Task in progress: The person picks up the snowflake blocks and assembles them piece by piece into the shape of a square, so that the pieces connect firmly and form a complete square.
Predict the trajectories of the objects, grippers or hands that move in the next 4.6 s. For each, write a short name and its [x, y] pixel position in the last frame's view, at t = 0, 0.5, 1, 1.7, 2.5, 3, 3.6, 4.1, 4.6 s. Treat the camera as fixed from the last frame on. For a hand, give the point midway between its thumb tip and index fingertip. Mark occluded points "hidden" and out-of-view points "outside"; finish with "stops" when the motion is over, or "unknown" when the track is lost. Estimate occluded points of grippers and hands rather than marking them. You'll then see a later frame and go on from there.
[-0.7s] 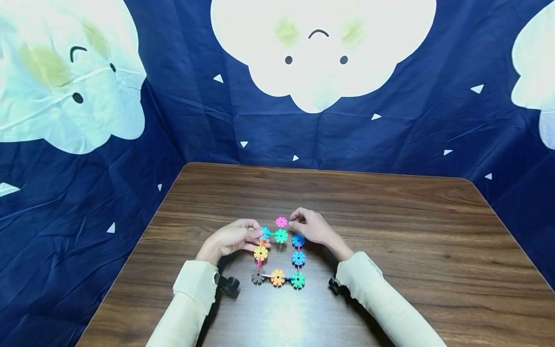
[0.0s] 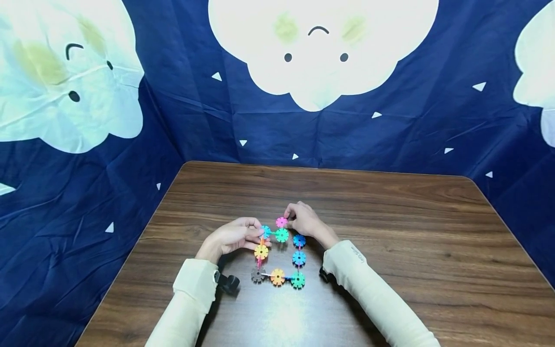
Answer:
pink snowflake block: [282, 222] [291, 218] [294, 227] [292, 231] [290, 233] [291, 233] [292, 233] [289, 230] [287, 230]
right hand: [278, 222] [286, 217] [287, 230] [285, 234] [282, 236] [282, 235] [283, 236] [281, 233] [292, 233]

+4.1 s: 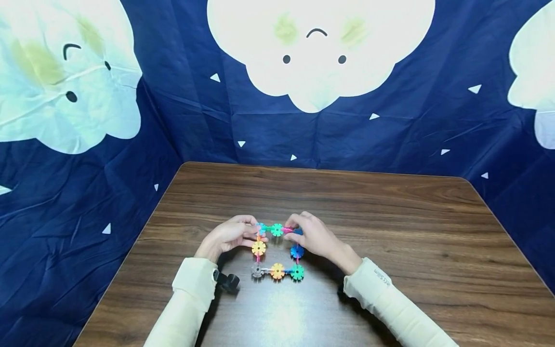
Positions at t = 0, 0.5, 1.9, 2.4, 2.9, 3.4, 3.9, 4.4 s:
multicolored snowflake block square frame: [277, 251] [276, 251] [282, 254] [282, 253] [283, 252] [283, 254] [289, 241] [302, 230]
pink snowflake block: [287, 230] [285, 231] [292, 233] [293, 232] [293, 232] [293, 234] [299, 222] [310, 212]
left hand: [251, 230] [249, 230] [256, 232] [256, 231] [258, 231] [258, 233] [264, 220] [276, 211]
right hand: [280, 233] [290, 234] [295, 234] [295, 233] [296, 233] [295, 233] [299, 221] [314, 212]

